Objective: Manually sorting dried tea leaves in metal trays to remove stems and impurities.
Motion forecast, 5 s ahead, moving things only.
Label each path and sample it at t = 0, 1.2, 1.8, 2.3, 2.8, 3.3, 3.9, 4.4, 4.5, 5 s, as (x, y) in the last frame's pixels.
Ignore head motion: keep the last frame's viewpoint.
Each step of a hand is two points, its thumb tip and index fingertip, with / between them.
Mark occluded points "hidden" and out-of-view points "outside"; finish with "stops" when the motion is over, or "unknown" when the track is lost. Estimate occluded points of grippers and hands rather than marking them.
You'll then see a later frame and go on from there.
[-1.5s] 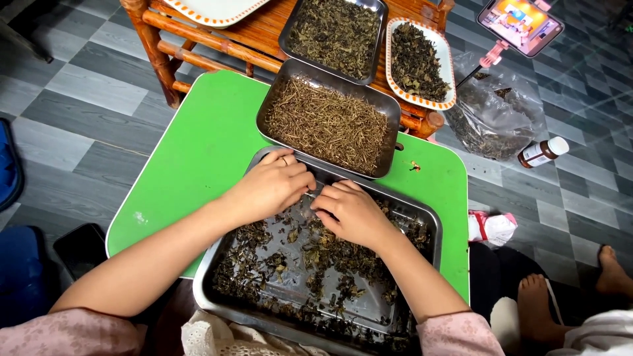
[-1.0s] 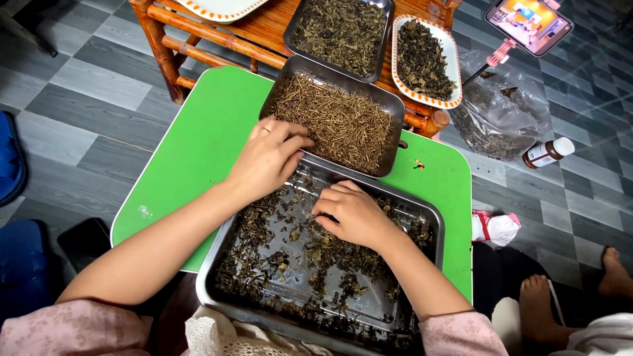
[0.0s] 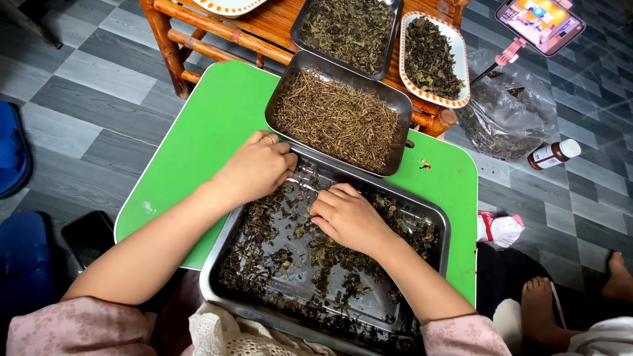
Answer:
dried tea leaf with stem: hidden (324, 191) (322, 194) (321, 197) (322, 193) (322, 193) (324, 196) (377, 155) hidden hidden
left hand: (292, 174)/(286, 169) (321, 195)/(324, 188) (318, 196)/(315, 195) (316, 195)/(315, 198) (321, 189)/(329, 184) (320, 189)/(332, 181) (319, 181)/(336, 182) (315, 174)/(323, 174) (314, 175)/(321, 175) (304, 171)/(307, 170)
right hand: (311, 218)/(318, 217) (328, 201)/(327, 190) (328, 201)/(325, 195) (326, 198)/(325, 197) (327, 196)/(327, 195) (324, 197)/(325, 197) (329, 200)/(330, 201) (380, 158)/(382, 158) (383, 159)/(381, 157) (346, 192)/(341, 189)

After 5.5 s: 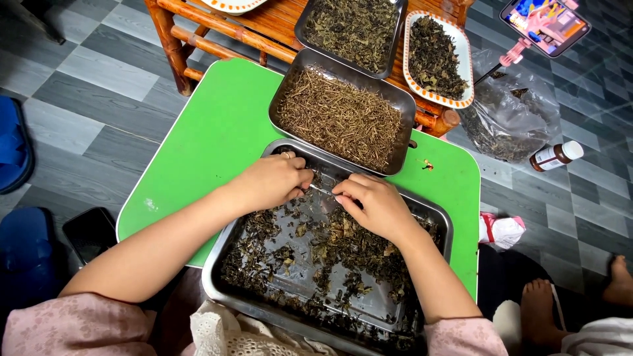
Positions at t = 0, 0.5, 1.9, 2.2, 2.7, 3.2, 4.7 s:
left hand: (301, 194)/(299, 186) (307, 181)/(310, 174) (326, 187)/(328, 187) (330, 187)/(326, 188) (326, 192)/(323, 190) (325, 191)/(321, 191) (317, 203)/(313, 197)
right hand: (341, 198)/(336, 196) (334, 200)/(332, 200) (339, 191)/(336, 196) (340, 190)/(337, 195) (338, 191)/(334, 197) (337, 192)/(333, 198) (344, 226)/(342, 206)

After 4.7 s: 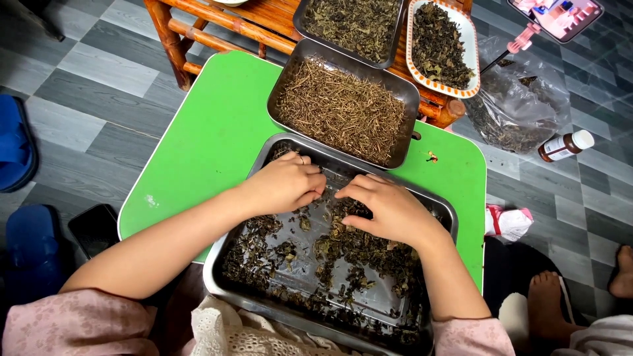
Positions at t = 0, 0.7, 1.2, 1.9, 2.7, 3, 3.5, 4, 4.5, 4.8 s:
left hand: (317, 198)/(313, 192) (317, 189)/(310, 185) (319, 191)/(316, 185) (318, 188)/(320, 178) (290, 156)/(286, 152) (290, 162)/(287, 158) (289, 195)/(285, 197) (281, 139)/(277, 140) (299, 173)/(298, 165) (322, 195)/(325, 192)
right hand: (345, 222)/(343, 201) (304, 247)/(306, 245) (316, 234)/(314, 234) (305, 249)/(308, 244) (378, 157)/(369, 144) (387, 151)/(381, 126) (354, 171)/(348, 169) (355, 172)/(346, 163) (348, 178)/(340, 171) (337, 188)/(331, 181)

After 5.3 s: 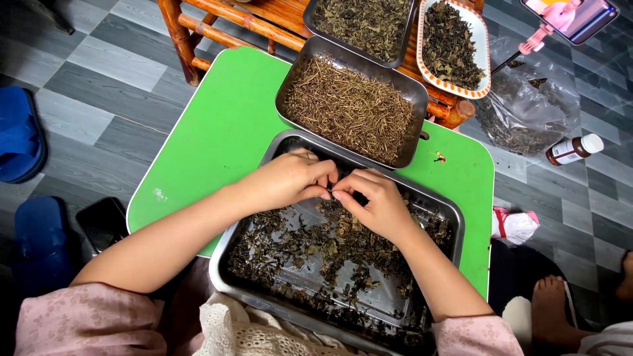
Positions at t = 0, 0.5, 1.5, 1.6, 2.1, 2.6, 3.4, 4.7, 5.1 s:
left hand: (332, 198)/(332, 181) (304, 153)/(300, 149) (308, 168)/(315, 164) (309, 169)/(313, 164) (312, 168)/(309, 165) (328, 184)/(325, 178) (316, 184)/(323, 173) (316, 181)/(313, 180) (314, 186)/(311, 187)
right hand: (336, 192)/(334, 194) (386, 154)/(395, 132) (366, 168)/(361, 160) (365, 168)/(361, 161) (361, 171)/(357, 164) (340, 185)/(339, 178) (339, 188)/(337, 182) (340, 187)/(340, 185) (340, 189)/(340, 187)

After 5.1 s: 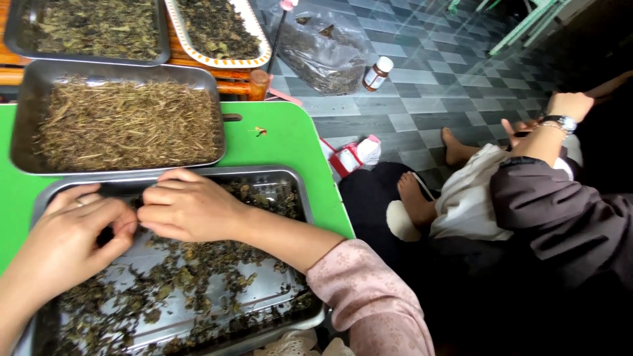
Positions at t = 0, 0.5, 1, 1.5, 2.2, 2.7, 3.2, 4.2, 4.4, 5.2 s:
left hand: (127, 231)/(123, 234) (135, 238)/(127, 239) (136, 235)/(129, 238) (137, 237)/(121, 239) (138, 235)/(126, 233) (137, 233)/(133, 232) (136, 231)/(126, 236) (116, 239)/(110, 234) (119, 239)/(111, 236) (135, 233)/(134, 231)
right hand: (147, 221)/(149, 218) (148, 223)/(149, 228) (146, 224)/(146, 225) (146, 221)/(148, 226) (148, 220)/(148, 222) (149, 220)/(149, 222) (143, 226)/(149, 225) (200, 156)/(199, 156) (190, 159)/(188, 159) (144, 231)/(148, 222)

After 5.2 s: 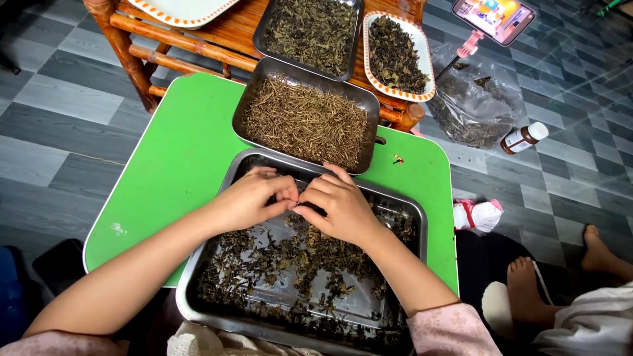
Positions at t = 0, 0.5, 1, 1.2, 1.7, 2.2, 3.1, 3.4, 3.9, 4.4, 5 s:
dried tea leaf with stem: (296, 205) (298, 200) (296, 198) (298, 197) (299, 197) (295, 200) (295, 204) (362, 143) hidden hidden hidden
left hand: (291, 207)/(292, 205) (291, 202)/(292, 200) (290, 201)/(299, 186) (279, 193)/(278, 188) (273, 211)/(269, 207) (284, 212)/(277, 208) (289, 207)/(284, 203) (286, 192)/(284, 190) (296, 248)/(305, 239) (294, 223)/(288, 218) (295, 233)/(284, 227)
right hand: (297, 208)/(301, 202) (304, 201)/(305, 200) (300, 202)/(301, 201) (304, 198)/(306, 197) (303, 198)/(305, 198) (301, 201)/(302, 201) (300, 205)/(301, 207) (365, 142)/(364, 143) (340, 204)/(338, 209) (351, 228)/(340, 224) (343, 232)/(338, 229)

